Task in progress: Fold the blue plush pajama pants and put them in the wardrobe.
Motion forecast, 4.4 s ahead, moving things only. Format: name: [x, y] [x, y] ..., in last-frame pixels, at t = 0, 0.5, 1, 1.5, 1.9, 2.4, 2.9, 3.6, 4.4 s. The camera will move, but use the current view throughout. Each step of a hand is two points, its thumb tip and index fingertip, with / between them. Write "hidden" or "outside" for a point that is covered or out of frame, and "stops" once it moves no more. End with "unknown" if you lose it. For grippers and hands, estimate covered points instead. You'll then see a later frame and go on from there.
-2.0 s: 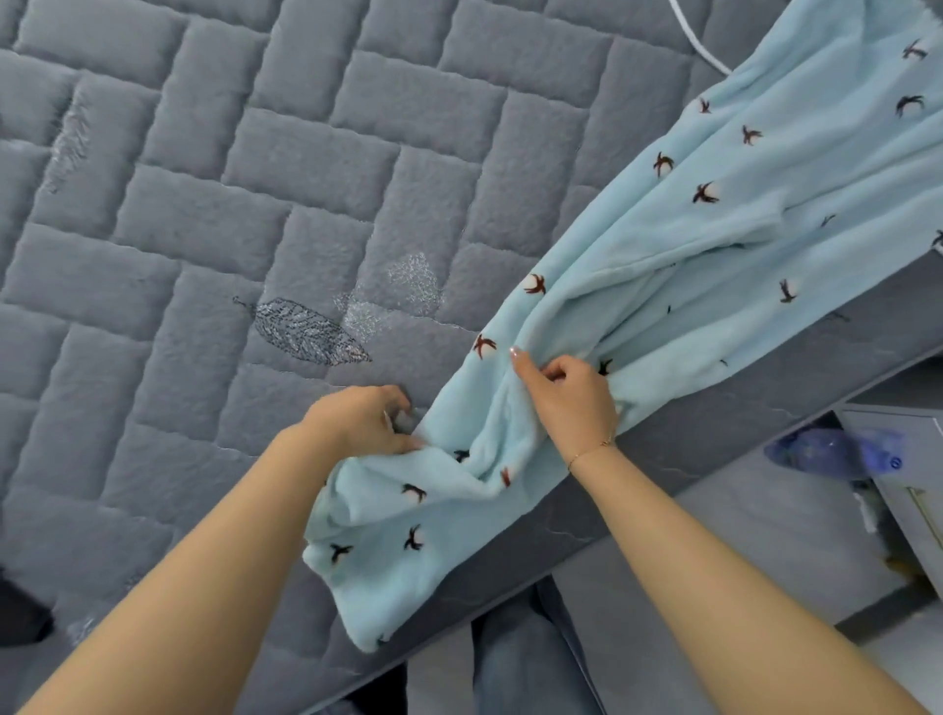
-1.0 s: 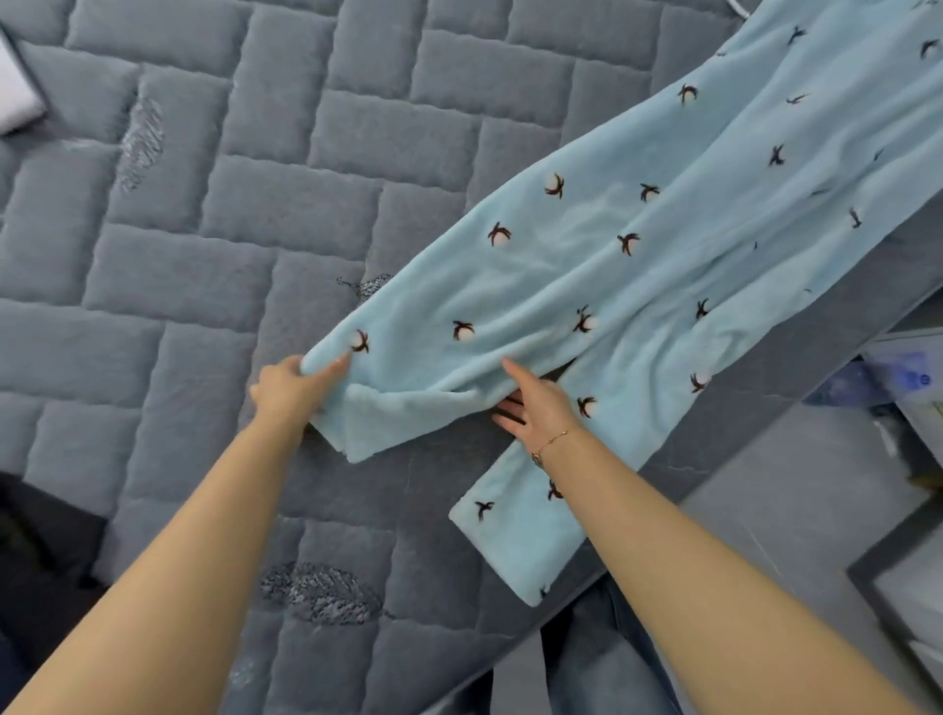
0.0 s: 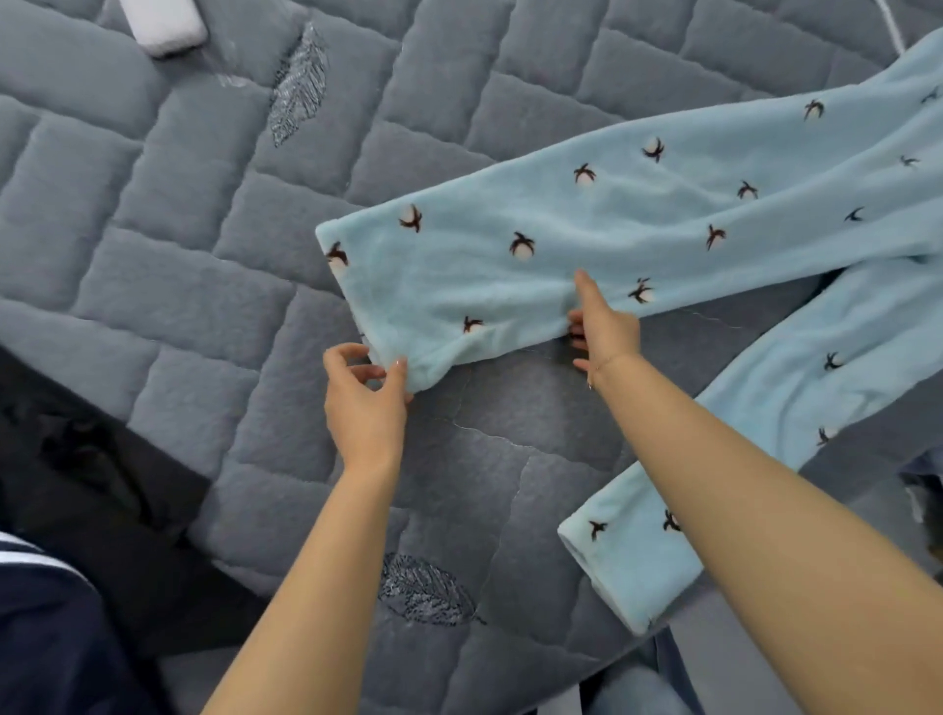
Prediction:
light blue plush pajama pants: [766, 243] [792, 258] [832, 267] [858, 244] [835, 249] [830, 208] [808, 219] [837, 166] [767, 194]
left hand: [399, 351]/[372, 354] [385, 384]/[373, 402] [466, 388]/[437, 345] [775, 212]/[754, 193] [751, 127]/[739, 114] [737, 17]/[718, 17] [779, 148]/[764, 103] [422, 256]/[387, 252] [465, 289]/[429, 248]
right hand: [577, 272]/[565, 309] [580, 336]/[578, 333] [616, 364]/[627, 350] [865, 223]/[850, 205] outside outside [839, 121]/[835, 78] [564, 163]/[545, 140] [536, 246]/[516, 202]

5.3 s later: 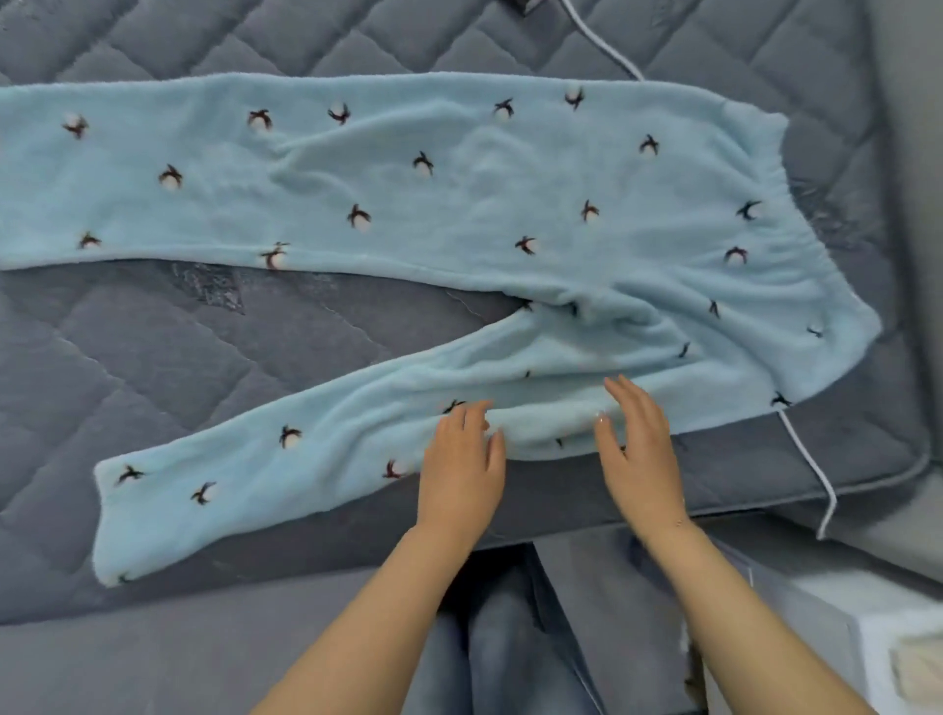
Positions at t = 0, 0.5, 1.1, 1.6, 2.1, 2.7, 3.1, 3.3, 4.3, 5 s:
light blue plush pajama pants: [471, 258] [503, 271] [565, 275] [572, 199] [488, 187] [426, 180] [341, 193] [344, 191] [308, 183] [270, 161]
left hand: [499, 431]/[493, 402] [504, 431]/[507, 426] [498, 517]/[498, 479] [435, 192]/[387, 200] [410, 92]/[372, 109] [270, 380]/[235, 373] [180, 399]/[146, 362] [155, 374]/[113, 338] outside outside
right hand: [602, 416]/[599, 384] [693, 372]/[673, 369] [826, 387]/[798, 369] [869, 116]/[860, 118] [672, 79]/[665, 81] [471, 311]/[443, 287] [271, 326]/[247, 296] [259, 285]/[223, 247] [154, 89]/[187, 111] [214, 270]/[216, 283]

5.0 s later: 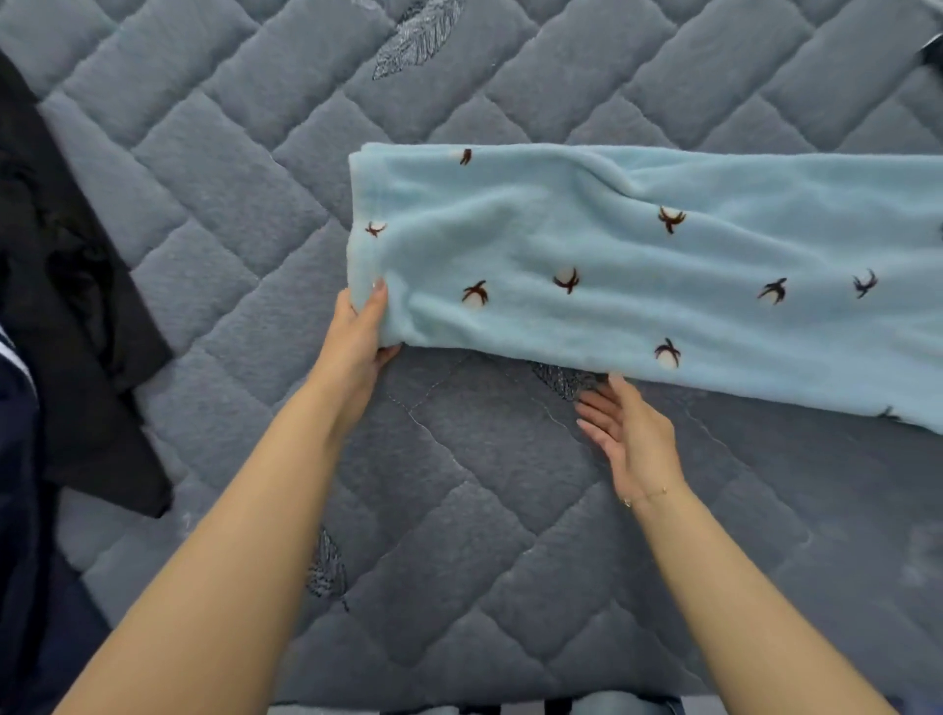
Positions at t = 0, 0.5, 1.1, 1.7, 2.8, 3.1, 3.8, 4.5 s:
light blue plush pajama pants: [766, 288] [723, 367] [590, 502] [572, 467] [611, 432] [664, 422] [716, 411] [714, 412]
left hand: [381, 276]/[380, 273] [335, 425]/[341, 407] [220, 553]/[227, 547] [179, 483]/[201, 485] [497, 380]/[477, 333] [759, 399]/[753, 342] [822, 390]/[810, 340] [890, 534]/[857, 517]
right hand: [605, 374]/[593, 383] [599, 407]/[589, 405] [480, 595]/[469, 618] [428, 372]/[444, 378] [634, 366]/[627, 311] [843, 365]/[831, 311] outside [929, 475]/[912, 424]

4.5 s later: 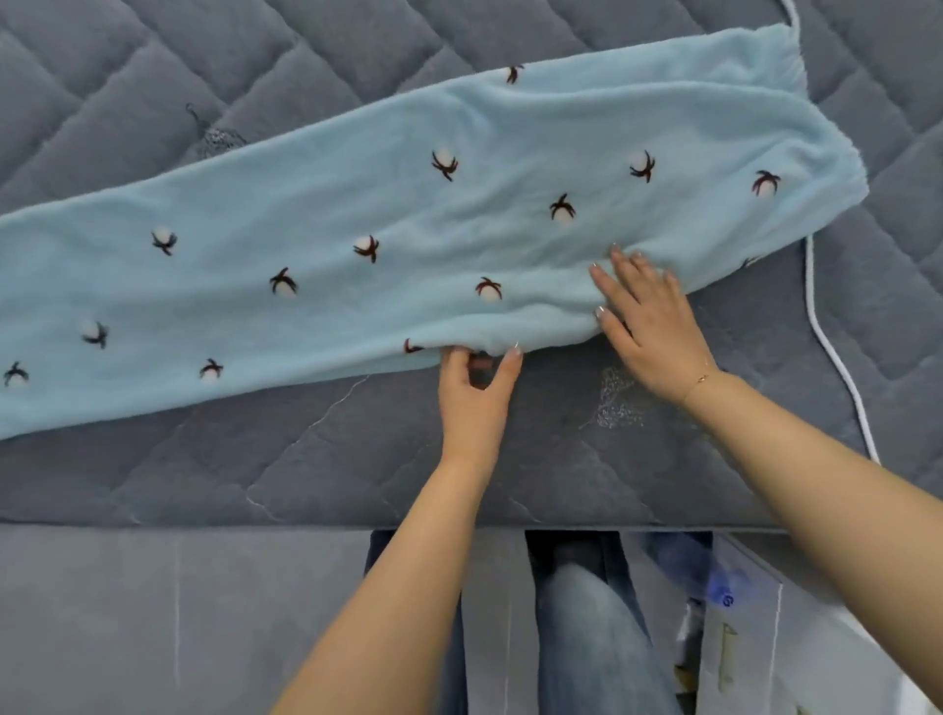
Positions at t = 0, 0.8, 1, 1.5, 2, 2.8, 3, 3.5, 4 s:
light blue plush pajama pants: [383, 236] [393, 244] [393, 249] [423, 211] [436, 189] [230, 246] [235, 253] [234, 219] [237, 238]
left hand: [518, 347]/[504, 338] [554, 384]/[564, 388] [557, 379]/[542, 384] [522, 272]/[465, 275] [477, 185]/[501, 209] [316, 240]/[305, 260] [366, 256]/[351, 261] [281, 275]/[281, 226] [326, 185]/[329, 196]
right hand: [601, 310]/[597, 263] [640, 308]/[621, 259] [679, 292]/[665, 276] [761, 170]/[732, 176] [762, 140]/[766, 138] [456, 338]/[429, 228] [515, 342]/[500, 240] [505, 257]/[505, 269] [468, 227]/[506, 140]

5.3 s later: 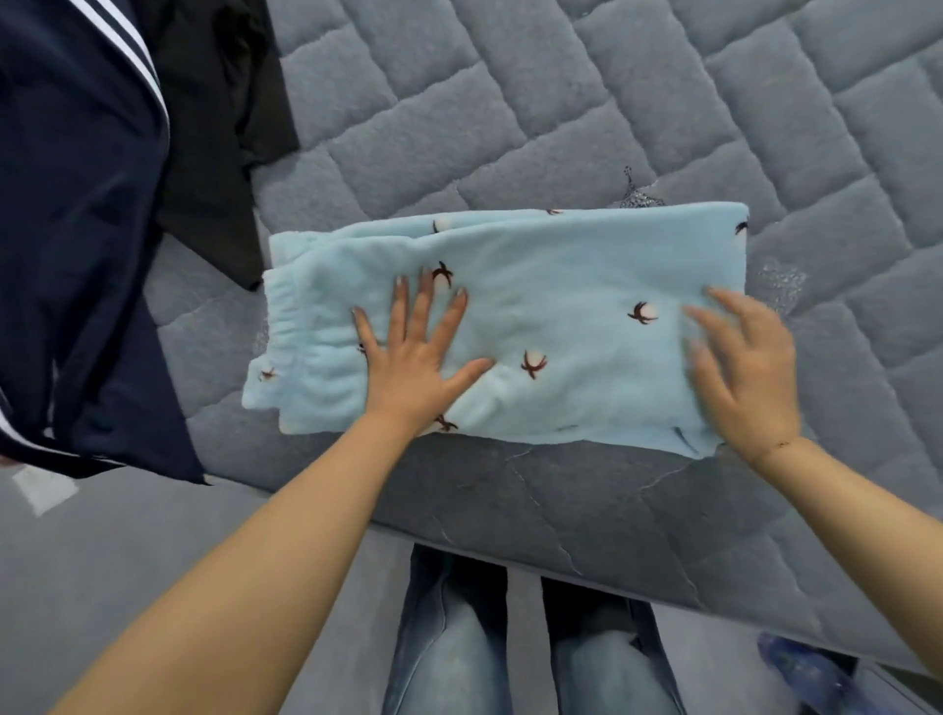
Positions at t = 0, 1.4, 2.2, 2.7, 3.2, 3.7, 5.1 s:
light blue plush pajama pants: [508, 324] [327, 328] [332, 322] [361, 318] [344, 323] [257, 591] hidden
left hand: [485, 360]/[459, 291] [226, 313]/[180, 263] [286, 313]/[267, 260] [304, 312]/[282, 263] [312, 389]/[330, 394] outside/[181, 684] unknown
right hand: [694, 340]/[688, 308] [327, 335]/[334, 273] [319, 291]/[286, 250] [334, 244]/[328, 193] [318, 256]/[354, 253] [190, 614]/[238, 575] unknown

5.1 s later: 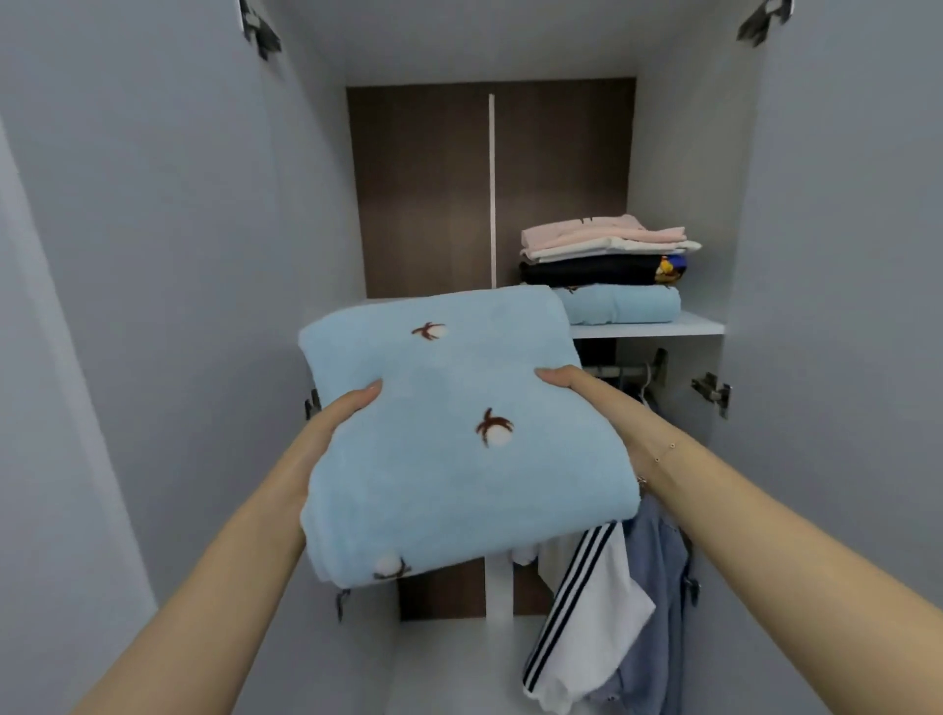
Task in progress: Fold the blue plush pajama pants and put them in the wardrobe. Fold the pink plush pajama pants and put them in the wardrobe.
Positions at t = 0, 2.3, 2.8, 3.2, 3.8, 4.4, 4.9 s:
light blue plush pajama pants: [464, 427] [477, 311] [499, 310] [505, 317] [503, 292] [503, 292] hidden
right hand: [539, 377]/[517, 390] [543, 275]/[547, 275] [492, 271]/[499, 278] [498, 279]/[504, 278] [520, 270]/[526, 246] [831, 611]/[881, 529] unknown

